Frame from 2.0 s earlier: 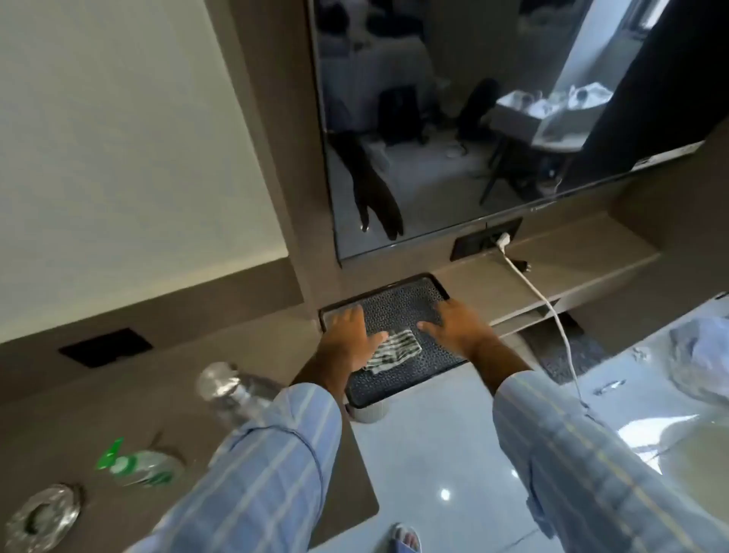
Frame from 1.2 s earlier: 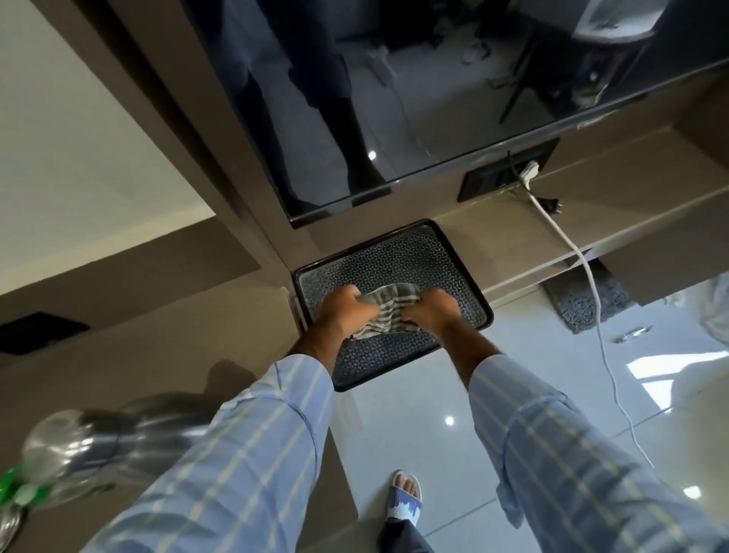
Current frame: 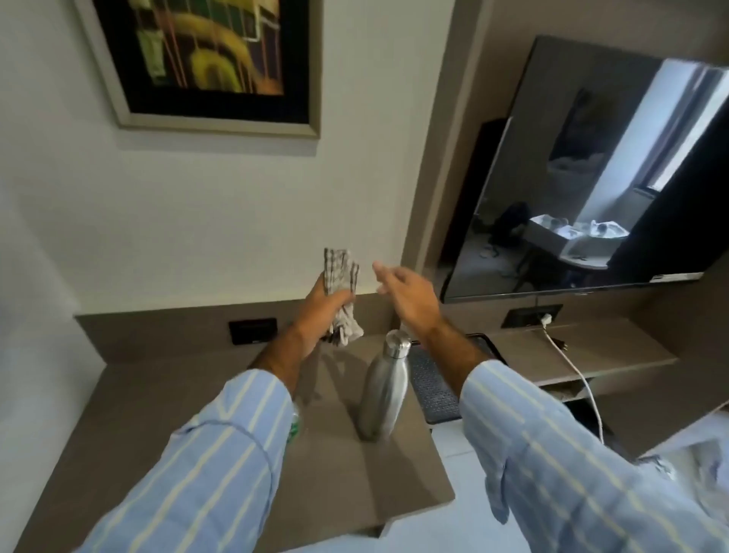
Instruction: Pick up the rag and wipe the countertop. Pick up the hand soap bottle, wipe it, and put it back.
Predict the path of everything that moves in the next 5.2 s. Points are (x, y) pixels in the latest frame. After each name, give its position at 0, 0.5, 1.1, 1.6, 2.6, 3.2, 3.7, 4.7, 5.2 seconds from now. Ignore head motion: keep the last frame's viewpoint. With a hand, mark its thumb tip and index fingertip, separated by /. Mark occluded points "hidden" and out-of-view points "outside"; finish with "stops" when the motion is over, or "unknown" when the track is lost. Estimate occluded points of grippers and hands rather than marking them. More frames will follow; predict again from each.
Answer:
checked cloth rag: (341, 294) (381, 356) (377, 362) (360, 390) (238, 370) (285, 375) (272, 359) (257, 345) (280, 466)
clear soap bottle with green pump: (294, 424) (294, 424) (294, 424) (294, 424) (294, 424) (277, 427) (271, 404) (283, 390) (304, 550)
left hand: (349, 302)/(349, 282) (384, 347)/(383, 344) (378, 371)/(375, 361) (363, 388)/(371, 387) (233, 357)/(242, 361) (282, 385)/(281, 367) (265, 376)/(259, 363) (268, 337)/(277, 342) (289, 446)/(282, 453)
right hand: (373, 262)/(376, 289) (401, 327)/(390, 318) (394, 331)/(383, 307) (389, 338)/(373, 320) (308, 393)/(313, 382) (265, 427)/(266, 408) (268, 396)/(270, 392) (276, 370)/(268, 365) (294, 437)/(287, 449)

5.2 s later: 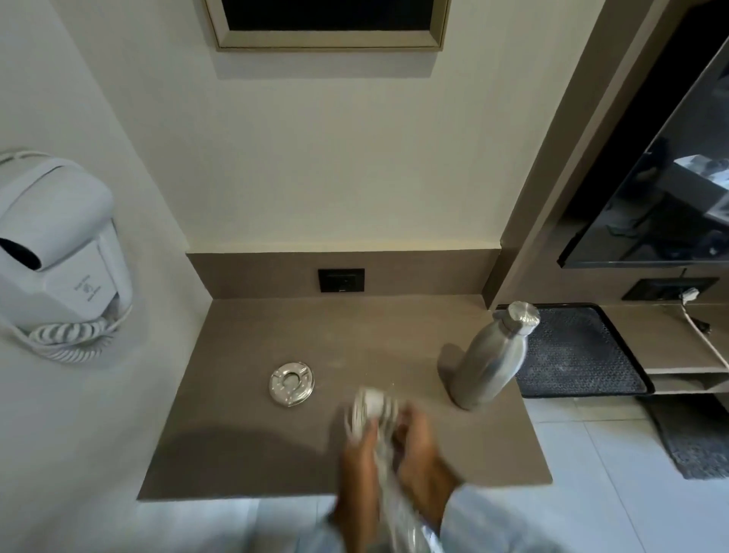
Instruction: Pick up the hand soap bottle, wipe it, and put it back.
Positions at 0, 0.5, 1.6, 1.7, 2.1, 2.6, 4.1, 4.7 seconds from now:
checked cloth rag: (374, 422) hidden (352, 264) (349, 257) (343, 235) (350, 255) (370, 441) (305, 444)
clear soap bottle with green pump: (399, 507) (416, 539) (386, 289) (386, 282) (390, 274) (386, 276) (390, 314) (376, 358)
left hand: (384, 406)/(375, 409) (406, 506)/(428, 516) (384, 262)/(374, 259) (379, 248)/(375, 251) (363, 226)/(362, 225) (374, 247)/(379, 249) (356, 472)/(372, 444) (301, 436)/(304, 427)
right hand: (388, 397)/(383, 409) (428, 520)/(418, 532) (380, 315)/(388, 292) (383, 298)/(382, 293) (386, 269)/(381, 268) (400, 264)/(367, 278) (381, 339)/(395, 328) (379, 386)/(383, 362)

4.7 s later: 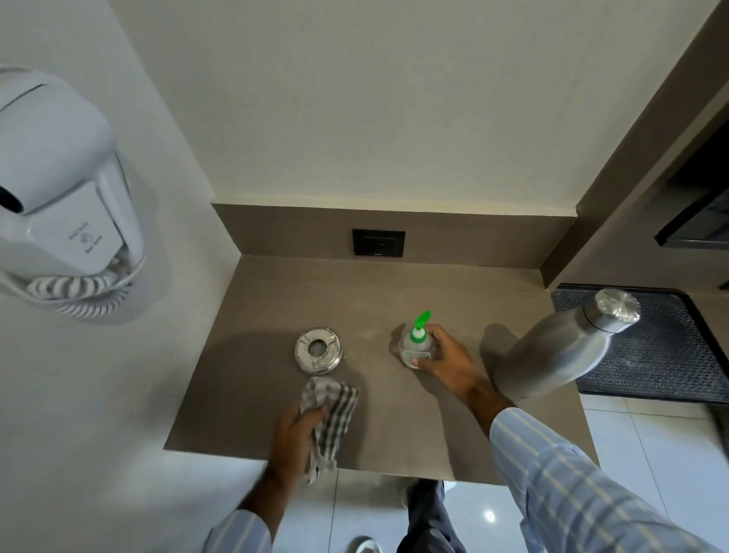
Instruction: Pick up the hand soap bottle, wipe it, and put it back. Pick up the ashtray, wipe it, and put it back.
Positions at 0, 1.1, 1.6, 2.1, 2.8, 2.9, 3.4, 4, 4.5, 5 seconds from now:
checked cloth rag: (328, 420) (289, 356) (283, 341) (276, 334) (294, 307) (306, 350) (279, 339) (348, 383) (303, 420) (342, 332)
round metal ashtray: (319, 351) (319, 339) (296, 339) (283, 332) (310, 305) (323, 279) (341, 260) (339, 252) (335, 254) (375, 243)
left hand: (324, 411)/(329, 402) (292, 335)/(297, 338) (284, 318)/(294, 321) (285, 329)/(295, 328) (307, 321)/(318, 321) (297, 348)/(306, 349) (305, 341)/(290, 338) (354, 415)/(358, 396) (303, 413)/(307, 420) (359, 346)/(358, 330)
right hand: (413, 365)/(419, 339) (340, 319)/(329, 331) (293, 317)/(279, 325) (288, 311)/(268, 329) (311, 274)/(293, 288) (326, 254)/(321, 263) (351, 234)/(344, 246) (353, 224)/(336, 243) (351, 223)/(331, 243) (394, 217)/(369, 235)

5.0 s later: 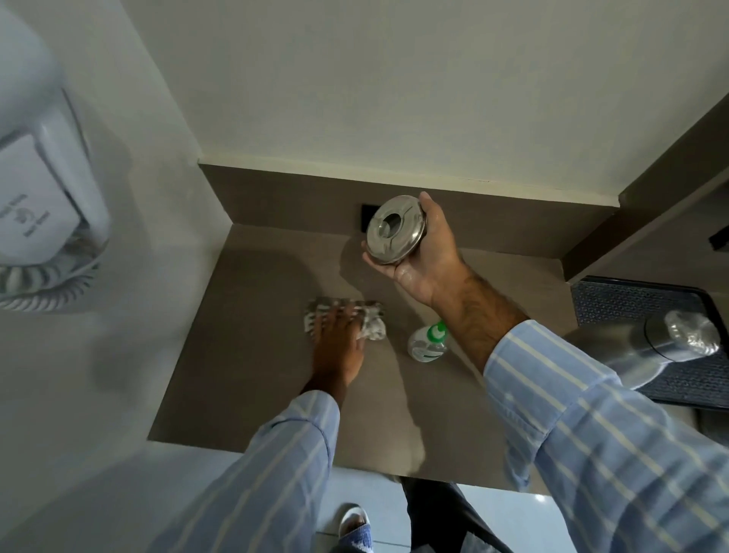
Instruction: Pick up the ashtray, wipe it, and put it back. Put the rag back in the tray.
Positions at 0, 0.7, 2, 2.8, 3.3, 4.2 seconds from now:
checked cloth rag: (345, 319) (336, 443) (354, 399) (366, 340) (671, 154) (696, 354)
round metal ashtray: (395, 229) (346, 260) (309, 331) stops
left hand: (364, 336)/(362, 318) (333, 479)/(355, 453) (346, 378)/(354, 386) (357, 327)/(364, 338) (636, 153)/(617, 123) (676, 344)/(669, 358)
right hand: (419, 198)/(384, 216) (350, 240)/(333, 249) (412, 386)/(423, 398) (433, 378)/(453, 353) outside/(699, 189) (721, 363)/(714, 354)

